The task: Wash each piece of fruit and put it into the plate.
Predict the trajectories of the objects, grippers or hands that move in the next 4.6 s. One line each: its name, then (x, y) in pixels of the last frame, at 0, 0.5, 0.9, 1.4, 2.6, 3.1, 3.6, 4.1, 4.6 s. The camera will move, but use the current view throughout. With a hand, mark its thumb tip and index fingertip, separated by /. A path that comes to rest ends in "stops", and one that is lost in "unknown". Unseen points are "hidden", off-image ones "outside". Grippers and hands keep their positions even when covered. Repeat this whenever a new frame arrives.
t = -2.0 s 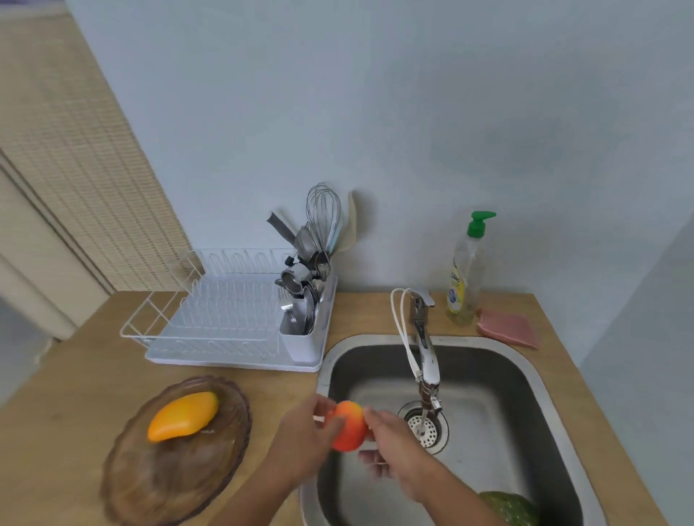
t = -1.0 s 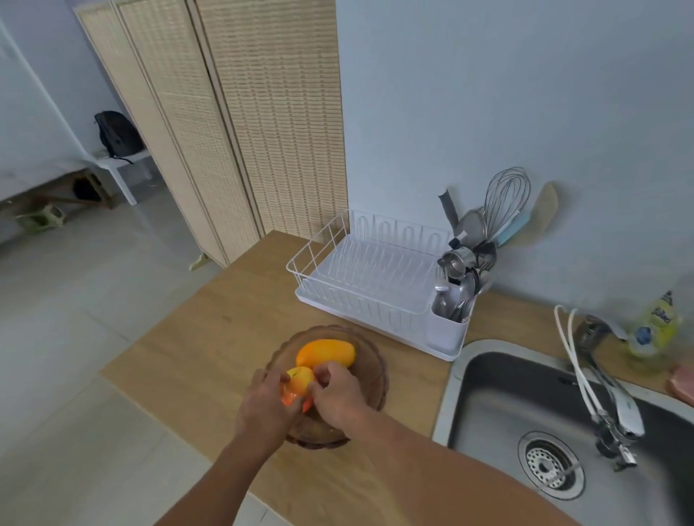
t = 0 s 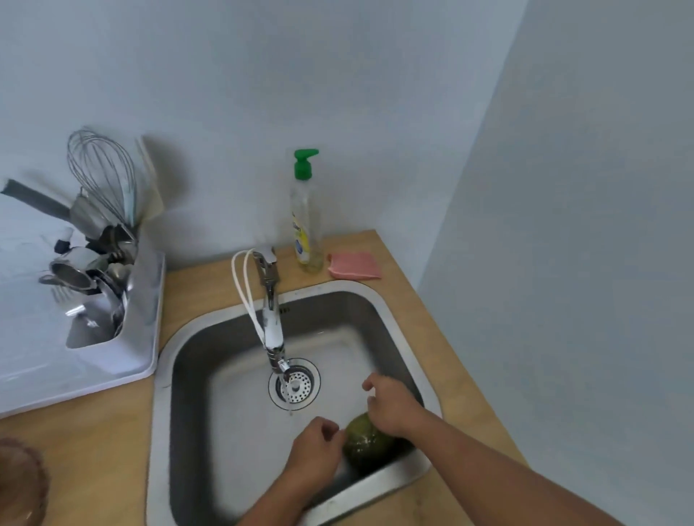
large green mango: (368, 440) (358, 444) (274, 417) (259, 388) (296, 431) (294, 396) (296, 418) (298, 423) (274, 428)
left hand: (344, 432)/(340, 432) (344, 428)/(349, 440) (275, 382)/(305, 386) (254, 378)/(279, 368) (274, 401)/(290, 402) (279, 374)/(287, 375) (273, 390)/(292, 399) (271, 397)/(281, 417) (263, 395)/(253, 402)
right hand: (372, 400)/(366, 387) (357, 415)/(364, 413) (274, 382)/(274, 383) (259, 377)/(260, 363) (277, 368)/(278, 373) (277, 387)/(297, 366) (278, 364)/(282, 375) (306, 401)/(294, 422) (292, 413)/(284, 445)

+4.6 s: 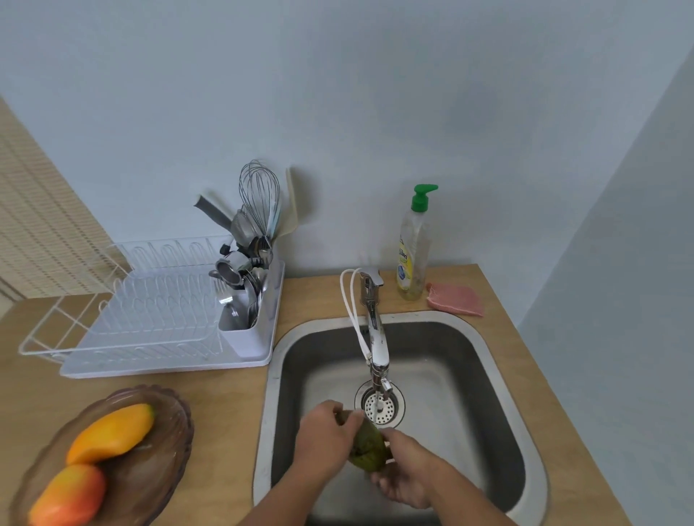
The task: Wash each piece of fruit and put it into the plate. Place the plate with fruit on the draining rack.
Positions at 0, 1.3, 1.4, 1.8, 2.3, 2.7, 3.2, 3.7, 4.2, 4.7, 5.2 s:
red-orange mango: (67, 497) (67, 497) (67, 497) (67, 497) (67, 497) (67, 497) (67, 497) (67, 497) (67, 497) (67, 497) (82, 486)
large green mango: (364, 442) (143, 469) (144, 472) (145, 468) (138, 476) stops
brown glass plate: (104, 464) (104, 464) (104, 464) (104, 464) (104, 464) (104, 464) (104, 464) (104, 464) (104, 464) (104, 464) (138, 456)
left hand: (361, 407)/(350, 412) (136, 503)/(88, 487) (137, 505)/(89, 489) (186, 455)/(169, 431) (334, 427)/(330, 404) (333, 390)/(330, 371) (333, 394)/(331, 376) (340, 406)/(336, 387) (295, 399)/(293, 381) (50, 462)/(44, 450) (39, 519)/(22, 515)
right hand: (381, 433)/(370, 462) (148, 447)/(161, 443) (145, 451)/(160, 446) (174, 402)/(172, 405) (380, 427)/(376, 428) (417, 338)/(408, 322) (401, 318)/(377, 277) (408, 412)/(402, 394) (349, 413)/(346, 415) (174, 419)/(178, 430) (180, 434)/(178, 402)

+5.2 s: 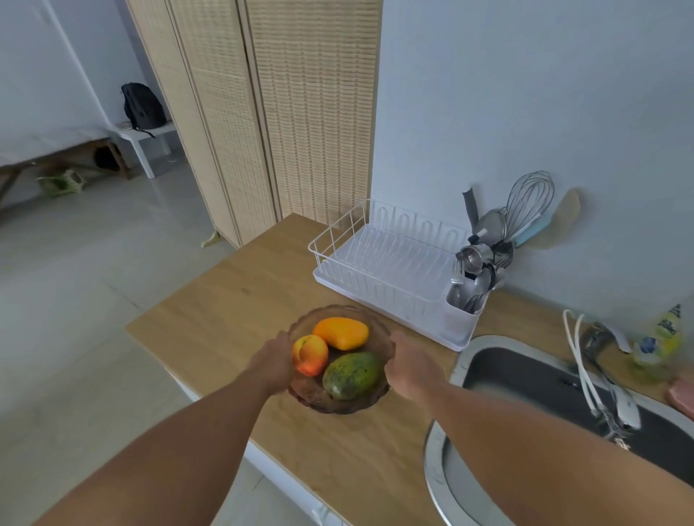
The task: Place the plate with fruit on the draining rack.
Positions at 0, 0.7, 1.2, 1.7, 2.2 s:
red-orange mango: (310, 355) (304, 335) (354, 234) (377, 216) (377, 222)
large green mango: (352, 375) (353, 356) (399, 254) (409, 235) (407, 240)
brown glass plate: (338, 358) (339, 339) (386, 238) (401, 221) (399, 226)
yellow mango: (340, 332) (339, 310) (388, 217) (407, 209) (406, 215)
left hand: (296, 358)/(287, 349) (298, 340)/(296, 339) (344, 228)/(339, 242) (367, 216)/(360, 218) (367, 214)/(363, 215)
right hand: (391, 362)/(392, 339) (390, 334)/(387, 334) (437, 261)/(442, 245) (444, 235)/(451, 237) (436, 240)/(445, 242)

